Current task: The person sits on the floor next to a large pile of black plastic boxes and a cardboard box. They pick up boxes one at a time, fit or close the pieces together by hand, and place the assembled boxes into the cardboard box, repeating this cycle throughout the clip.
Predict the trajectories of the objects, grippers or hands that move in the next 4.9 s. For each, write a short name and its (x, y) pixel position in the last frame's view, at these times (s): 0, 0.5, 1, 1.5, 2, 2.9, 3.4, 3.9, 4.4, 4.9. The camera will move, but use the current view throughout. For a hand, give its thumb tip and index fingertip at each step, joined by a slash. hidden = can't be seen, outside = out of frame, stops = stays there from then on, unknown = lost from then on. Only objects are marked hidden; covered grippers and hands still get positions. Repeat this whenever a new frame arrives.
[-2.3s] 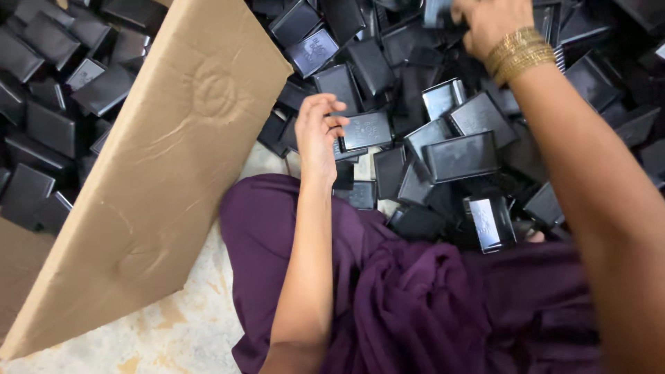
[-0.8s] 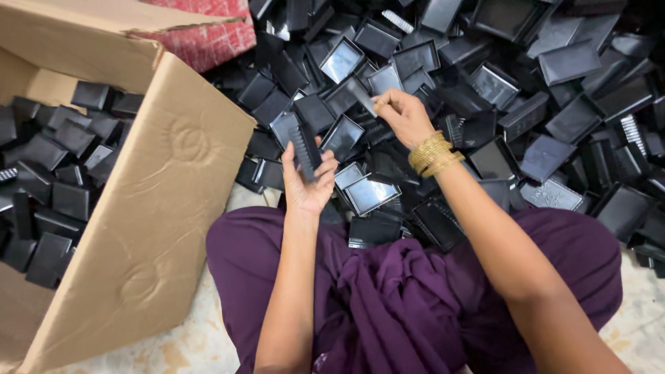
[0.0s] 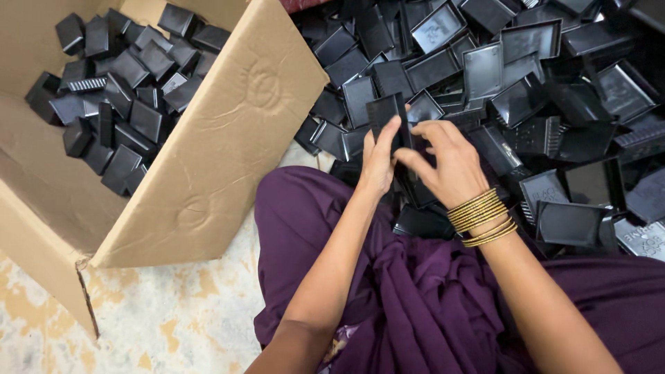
black plastic box half with ribbed edge: (387, 119) (392, 128) (408, 138) (409, 136) (410, 142) hidden hidden hidden hidden hidden
black plastic box half: (409, 135) (423, 141) (427, 131) (421, 134) (414, 144) hidden hidden hidden hidden hidden
black plastic box half with ribbed edge: hidden hidden hidden hidden hidden hidden hidden (375, 127) (397, 131) (398, 131)
black plastic box half: hidden hidden hidden hidden hidden hidden (498, 102) (483, 123) (412, 131) (408, 129)
left hand: (388, 117)/(404, 110) (366, 118)/(392, 102) (391, 121)/(411, 102) (393, 121)/(413, 104) (385, 120)/(387, 120) (246, 111)/(266, 75) (393, 159)/(378, 114) (366, 121)/(372, 99) (378, 114)/(399, 95) (375, 116)/(394, 93)
right hand: (412, 151)/(420, 134) (422, 165)/(437, 144) (420, 150)/(446, 98) (409, 155)/(432, 101) (413, 163)/(422, 122) (402, 193)/(420, 167) (509, 111)/(506, 103) (461, 147)/(502, 125) (399, 156)/(428, 97) (394, 157)/(420, 102)

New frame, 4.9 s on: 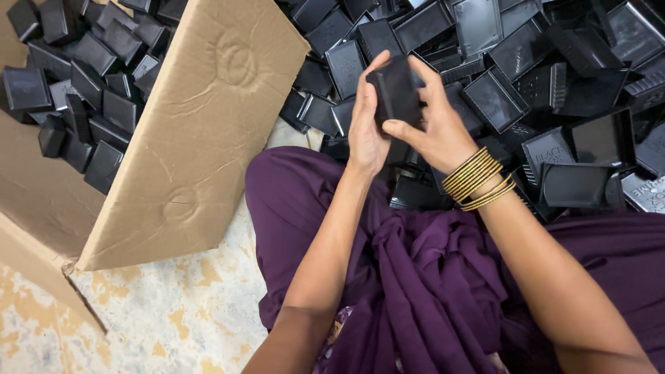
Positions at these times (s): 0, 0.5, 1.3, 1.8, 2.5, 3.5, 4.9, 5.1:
black plastic box half: (399, 95) (387, 117) hidden hidden hidden hidden hidden hidden
black plastic box half with ribbed edge: hidden hidden hidden hidden hidden (406, 109) (389, 131) (394, 112)
black plastic box half: hidden hidden hidden hidden (442, 91) (414, 83) (390, 135) (395, 115)
left hand: (363, 83)/(382, 56) (384, 92)/(357, 110) (280, 72)/(276, 46) (399, 132)/(386, 125) (403, 94)/(385, 76) (370, 78)/(393, 68) (342, 76)/(367, 109) (316, 83)/(350, 81)
right hand: (386, 127)/(411, 63) (397, 132)/(404, 108) (392, 165)/(405, 103) (443, 100)/(453, 72) (443, 89)/(450, 63) (418, 113)/(440, 66) (394, 148)/(401, 127) (403, 121)/(412, 94)

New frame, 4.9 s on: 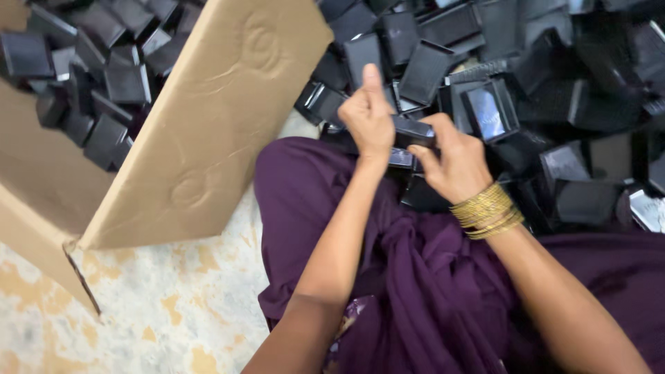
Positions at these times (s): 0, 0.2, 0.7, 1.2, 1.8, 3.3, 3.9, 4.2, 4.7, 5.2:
black plastic box half with ribbed edge: (409, 130) (415, 111) hidden hidden hidden hidden hidden hidden hidden hidden
black plastic box half: (410, 134) (416, 114) hidden hidden hidden hidden hidden hidden hidden hidden
black plastic box tray: hidden hidden hidden hidden hidden (369, 105) (374, 97) (385, 92) (415, 110) (428, 115)
black plastic box half: hidden hidden hidden hidden hidden hidden hidden hidden (516, 58) (449, 110)
left hand: (369, 69)/(388, 106) (340, 75)/(373, 76) (334, 122)/(312, 122) (401, 138)/(410, 107) (389, 154)/(384, 146) (349, 75)/(375, 77) (350, 67)/(383, 67) (359, 62)/(402, 70) (393, 74)/(427, 85) (417, 86)/(442, 65)
right hand: (413, 148)/(422, 127) (424, 121)/(436, 94) (324, 79)/(325, 59) (404, 64)/(402, 55) (437, 190)/(438, 154) (493, 91)/(528, 52) (581, 26)/(596, 5) (639, 33)/(662, 17) (512, 96)/(541, 67) (429, 130)/(463, 111)

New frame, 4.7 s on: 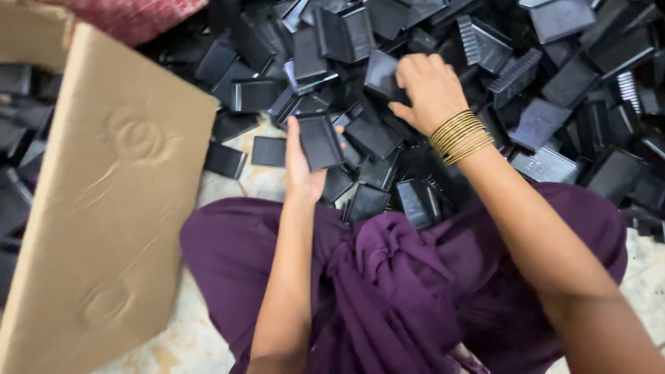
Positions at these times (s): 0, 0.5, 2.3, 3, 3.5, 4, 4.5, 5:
black plastic box half: (386, 76) (344, 137) hidden hidden hidden hidden hidden hidden
black plastic box tray: hidden hidden hidden (351, 140) (339, 141) (314, 142) (333, 143) (340, 135)
black plastic box half: hidden hidden hidden hidden (427, 95) (410, 107) (349, 137) (350, 136)
left hand: (288, 118)/(322, 118) (307, 127)/(324, 101) (200, 155)/(216, 134) (343, 154)/(342, 116) (344, 160)/(323, 126) (295, 123)/(309, 106) (321, 130)/(327, 104) (319, 131)/(320, 112)
right hand: (396, 107)/(406, 79) (334, 160)/(357, 134) (77, 191)/(37, 111) (406, 20)/(407, 14) (453, 92)/(458, 63) (417, 128)/(428, 89) (345, 165)/(358, 108) (346, 172)/(361, 108)

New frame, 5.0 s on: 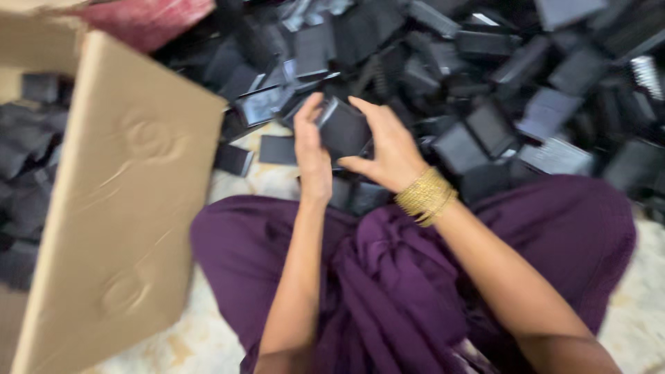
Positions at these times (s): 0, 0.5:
black plastic box tray: (337, 128) (334, 145)
black plastic box half: (346, 129) (336, 152)
left hand: (315, 125)/(317, 106) (322, 123)/(316, 134)
right hand: (343, 165)/(356, 100) (356, 163)/(356, 143)

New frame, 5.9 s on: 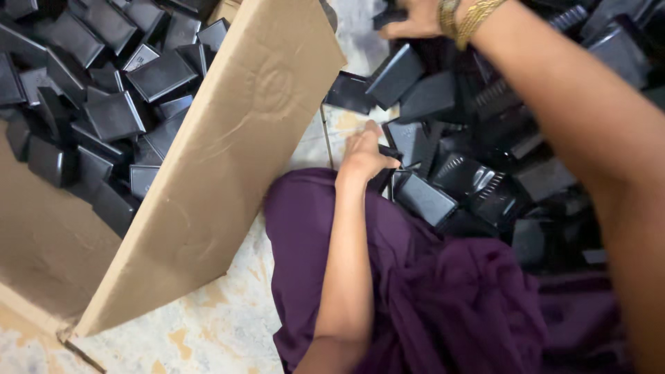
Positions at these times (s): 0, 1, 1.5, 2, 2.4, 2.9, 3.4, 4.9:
black plastic box half with ribbed edge: (386, 166) (481, 157) (454, 164) (449, 168) (460, 164) (402, 121) hidden hidden
black plastic box half: (391, 17) (496, 149) (472, 160) (458, 168) (459, 172) (403, 128) hidden hidden
black plastic box half: hidden hidden hidden hidden hidden hidden (513, 55) (511, 174)
left hand: (395, 167)/(378, 135) (470, 144)/(492, 116) (419, 134)/(435, 98) (413, 134)/(423, 97) (438, 145)/(420, 148) (337, 117)/(332, 120) (442, 140)/(439, 111) (478, 145)/(500, 120)
right hand: (383, 45)/(402, 14) (486, 178)/(535, 114) (460, 196)/(497, 131) (442, 202)/(466, 141) (449, 194)/(478, 164) (448, 188)/(455, 156) (541, 39)/(542, 35) (509, 174)/(555, 140)

